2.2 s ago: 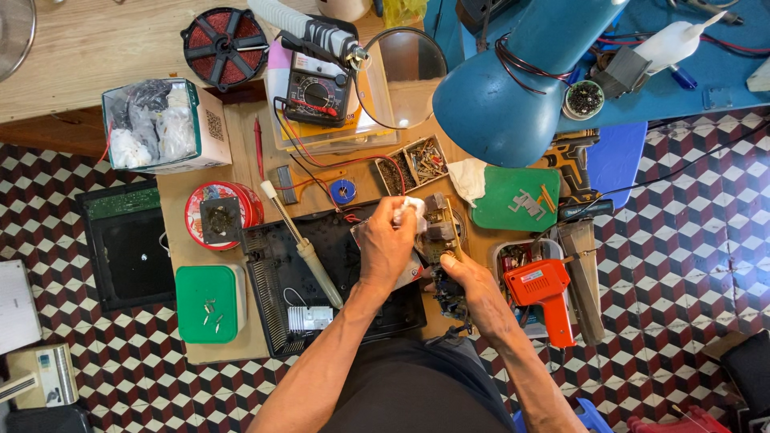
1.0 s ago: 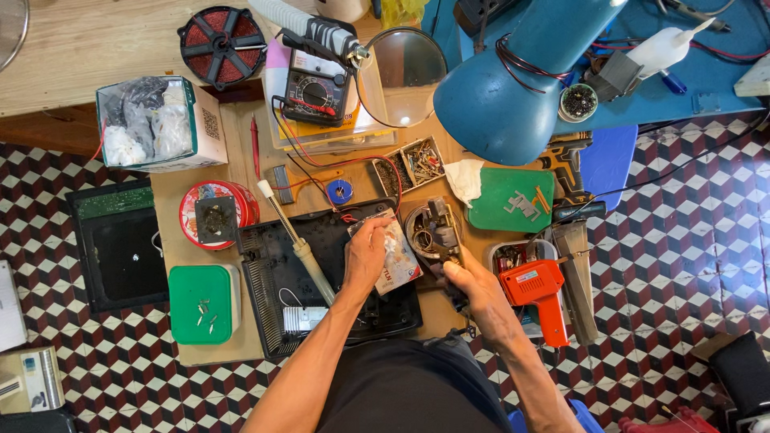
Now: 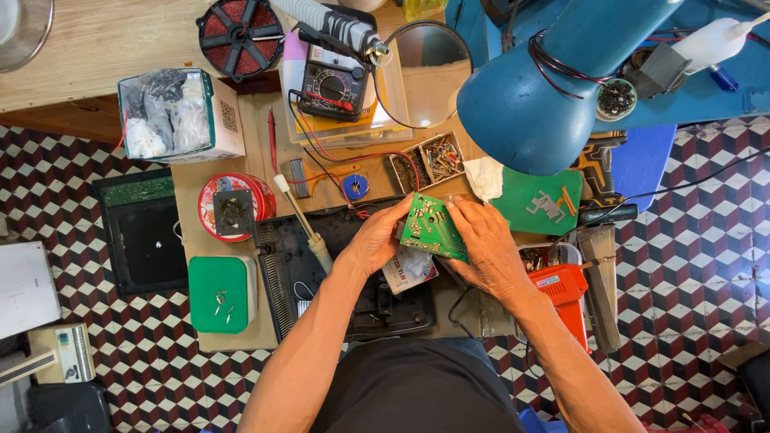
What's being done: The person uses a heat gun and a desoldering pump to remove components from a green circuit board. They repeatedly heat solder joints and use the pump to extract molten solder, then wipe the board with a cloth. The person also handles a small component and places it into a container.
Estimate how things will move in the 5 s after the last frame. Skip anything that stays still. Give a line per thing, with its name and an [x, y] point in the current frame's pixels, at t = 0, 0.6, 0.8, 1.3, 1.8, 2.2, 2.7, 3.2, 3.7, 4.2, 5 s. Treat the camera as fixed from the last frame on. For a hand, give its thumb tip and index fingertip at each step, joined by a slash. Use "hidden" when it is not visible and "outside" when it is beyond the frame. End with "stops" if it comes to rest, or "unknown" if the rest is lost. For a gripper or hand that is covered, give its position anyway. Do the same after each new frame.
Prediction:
green circuit board: [440, 229] [440, 228] [450, 227] [490, 222] [494, 222] [495, 225] [500, 227] [472, 224] [452, 240] [474, 263] [443, 272]
orange soldering gun with label: [562, 291] [562, 291] [562, 291] [562, 291] [562, 291] [562, 291] [562, 291] [562, 291] [572, 284] [556, 282] [672, 311]
left hand: [408, 195]/[425, 202] [411, 198]/[427, 206] [423, 197]/[443, 204] [464, 194]/[471, 189] [460, 184]/[472, 173] [470, 191]/[473, 187] [479, 206]/[479, 200] [450, 194]/[461, 171] [433, 196]/[448, 191] [462, 215]/[473, 211] [429, 224]/[441, 218]
right hand: [450, 262]/[450, 202] [447, 260]/[446, 198] [459, 263]/[466, 203] [471, 253]/[518, 199] [469, 257]/[517, 197] [471, 255]/[524, 199] [466, 255]/[527, 204] [443, 256]/[507, 200] [563, 293]/[605, 277] [558, 316]/[597, 291] [610, 305]/[607, 286]

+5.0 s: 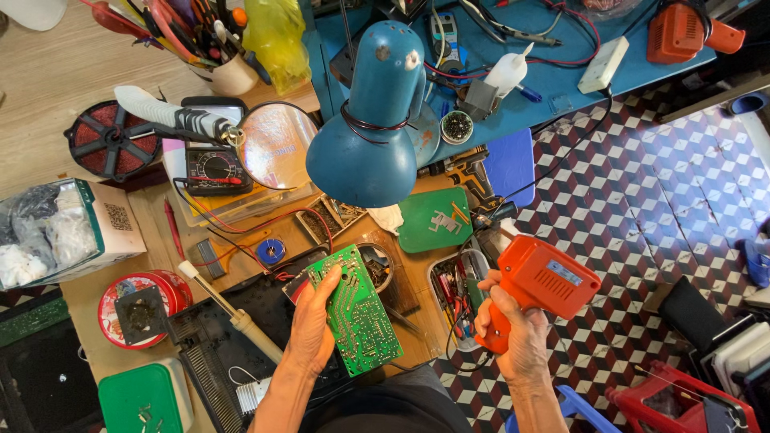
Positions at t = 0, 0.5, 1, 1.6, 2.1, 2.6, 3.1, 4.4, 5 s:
green circuit board: [354, 310] [337, 295] [345, 277] [442, 313] stops
orange soldering gun with label: [541, 283] [461, 296] [461, 289] [533, 302] stops
orange soldering gun with wrapped cord: [683, 34] [683, 34] [683, 34] [683, 34] [683, 34] hidden hidden [703, 3] outside
crumpled white tissue scrap: hidden hidden hidden [513, 228] [513, 228] [513, 228] [505, 91] [558, 193] [601, 116]
left hand: [334, 271]/[345, 263] [321, 260]/[330, 255] [344, 247]/[336, 236] [439, 277]/[431, 259] [634, 307]/[626, 285] [605, 199]/[592, 190] [597, 90]/[577, 73] [619, 150]/[627, 153] outside/[717, 38]
right hand: [499, 294]/[496, 279] [471, 322]/[489, 301] [469, 346]/[497, 324] [611, 375]/[619, 350] [686, 339]/[677, 316] [709, 234]/[703, 211] [747, 179]/[729, 165] [681, 38]/[679, 7] [761, 41]/outside

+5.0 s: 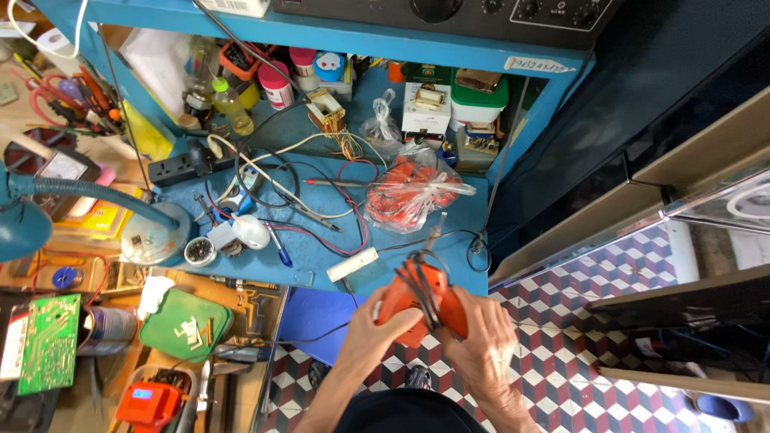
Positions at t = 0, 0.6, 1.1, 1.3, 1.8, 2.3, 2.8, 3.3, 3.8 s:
orange soldering gun with wrapped cord: [421, 301] [377, 419] outside outside outside outside outside outside outside
crumpled white tissue scrap: [377, 310] [325, 397] outside outside outside outside outside outside outside
left hand: [415, 315]/[408, 293] [379, 424]/[350, 383] outside outside outside outside outside outside outside
right hand: [435, 321]/[455, 287] [405, 349]/[396, 346] outside outside outside outside outside outside outside

